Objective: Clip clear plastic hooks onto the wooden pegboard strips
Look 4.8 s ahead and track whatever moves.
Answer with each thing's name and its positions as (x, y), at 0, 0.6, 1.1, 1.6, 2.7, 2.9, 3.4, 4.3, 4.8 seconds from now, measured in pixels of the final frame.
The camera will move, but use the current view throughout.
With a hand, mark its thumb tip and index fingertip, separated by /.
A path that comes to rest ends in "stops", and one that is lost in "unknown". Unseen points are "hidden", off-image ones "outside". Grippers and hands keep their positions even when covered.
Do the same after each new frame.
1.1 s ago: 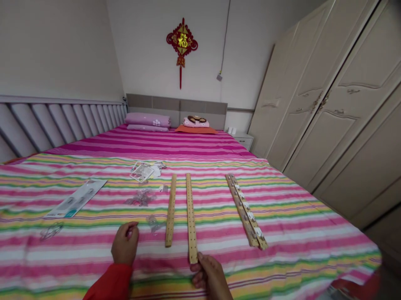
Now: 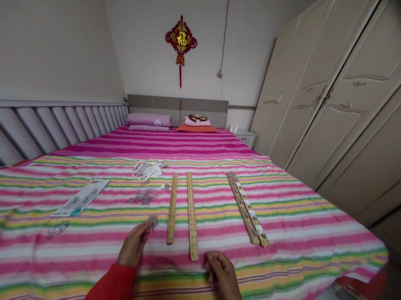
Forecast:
clear plastic hook: (152, 222) (147, 223) (143, 219) (140, 211) (190, 246) (190, 241) (196, 256) (193, 238) (194, 239)
left hand: (149, 225)/(148, 222) (143, 225)/(143, 221) (141, 223)/(142, 218) (139, 217)/(140, 213) (189, 243)/(186, 243) (188, 240)/(186, 239) (193, 257)/(190, 254) (195, 237)/(190, 238) (193, 237)/(189, 238)
right hand: (209, 253)/(208, 262) (207, 252)/(206, 261) (208, 253)/(207, 261) (207, 251)/(206, 259) (200, 235)/(198, 232) (201, 238)/(199, 236) (200, 245)/(199, 245) (196, 229)/(199, 229) (196, 230)/(198, 231)

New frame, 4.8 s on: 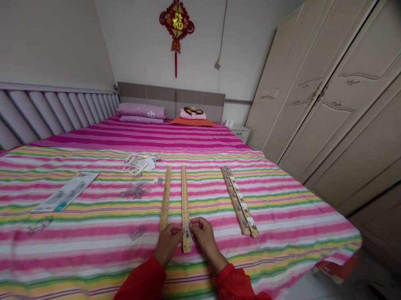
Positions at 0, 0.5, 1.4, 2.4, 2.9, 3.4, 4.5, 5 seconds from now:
clear plastic hook: (138, 232) (138, 232) (138, 232) (133, 234) (134, 228) (174, 230) (185, 217) (187, 210)
left hand: (186, 230)/(182, 231) (187, 232)/(182, 234) (185, 231)/(179, 233) (133, 238)/(132, 230) (135, 235)/(135, 232) (165, 235)/(172, 231) (178, 212)/(179, 211) (186, 208)/(183, 208)
right hand: (189, 223)/(191, 224) (189, 224)/(191, 225) (189, 225)/(191, 225) (193, 222)/(194, 224) (192, 222)/(192, 225) (190, 220)/(184, 228) (190, 215)/(192, 220) (188, 205)/(191, 205)

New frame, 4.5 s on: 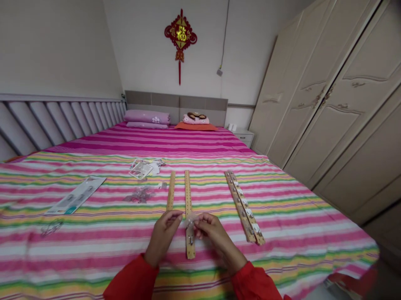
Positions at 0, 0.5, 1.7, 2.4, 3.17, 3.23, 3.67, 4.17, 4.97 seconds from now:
clear plastic hook: hidden hidden hidden hidden (140, 200) (140, 200) (141, 200) (151, 203) (174, 212)
left hand: (183, 216)/(184, 215) (190, 213)/(187, 213) (187, 217)/(187, 217) (187, 219)/(187, 216) (146, 202)/(143, 204) (145, 201)/(141, 204) (140, 202)/(137, 206) unknown
right hand: (194, 220)/(196, 225) (192, 210)/(195, 210) (193, 213)/(193, 213) (192, 214)/(195, 213) (196, 211)/(196, 213) (196, 211)/(195, 213) (195, 212)/(196, 214) (196, 213)/(196, 214) (188, 212)/(189, 212)

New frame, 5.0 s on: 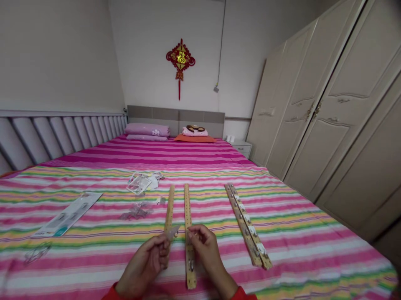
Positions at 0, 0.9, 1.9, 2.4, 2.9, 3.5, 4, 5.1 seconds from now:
clear plastic hook: (174, 232) (192, 245) (190, 241) (191, 240) (189, 234) (190, 220) stops
left hand: (167, 237)/(163, 241) (181, 251)/(181, 254) (189, 244)/(183, 238) (191, 248)/(191, 245) (187, 229)/(185, 232) (190, 217)/(187, 220) (188, 219)/(185, 220) (185, 221)/(186, 219)
right hand: (189, 232)/(190, 231) (199, 235)/(194, 227) (195, 240)/(195, 242) (195, 239)/(188, 226) (196, 228)/(196, 229) (193, 218)/(195, 222) (193, 221)/(193, 223) (193, 222)/(191, 216)

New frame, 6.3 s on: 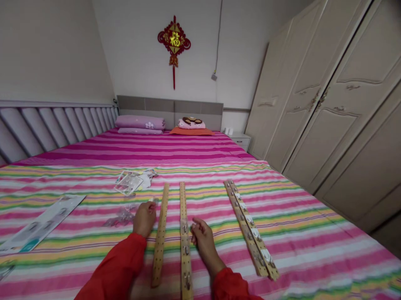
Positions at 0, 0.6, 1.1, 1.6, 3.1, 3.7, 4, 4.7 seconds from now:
clear plastic hook: (155, 202) (154, 202) (154, 219) (166, 223) (183, 211) stops
left hand: (154, 210)/(157, 207) (152, 202)/(151, 203) (146, 220)/(145, 218) (163, 230)/(164, 227) (182, 211)/(179, 211) (181, 211)/(179, 212) stops
right hand: (193, 223)/(192, 219) (193, 222)/(193, 221) (196, 223)/(195, 224) (178, 239)/(180, 235) (187, 209)/(187, 209) (187, 211)/(185, 210) (187, 212)/(185, 211) (186, 211)/(188, 210)

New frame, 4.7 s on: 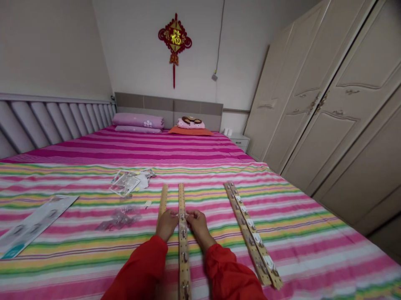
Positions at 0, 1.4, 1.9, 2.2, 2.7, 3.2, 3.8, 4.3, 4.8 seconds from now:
clear plastic hook: hidden hidden hidden hidden hidden hidden (156, 209) (178, 241) (182, 268)
left hand: (179, 217)/(178, 215) (181, 257)/(175, 242) (150, 222)/(151, 222) (145, 210)/(144, 209) (144, 206)/(145, 207) (145, 205)/(146, 206) (154, 220)/(153, 218) (173, 252)/(169, 246) (183, 270)/(178, 265)
right hand: (185, 214)/(187, 213) (195, 260)/(196, 242) (202, 259)/(198, 248) (202, 259)/(198, 249) (202, 259)/(198, 249) (202, 259)/(198, 248) (203, 260)/(199, 250) (196, 254)/(192, 248) (190, 271)/(181, 263)

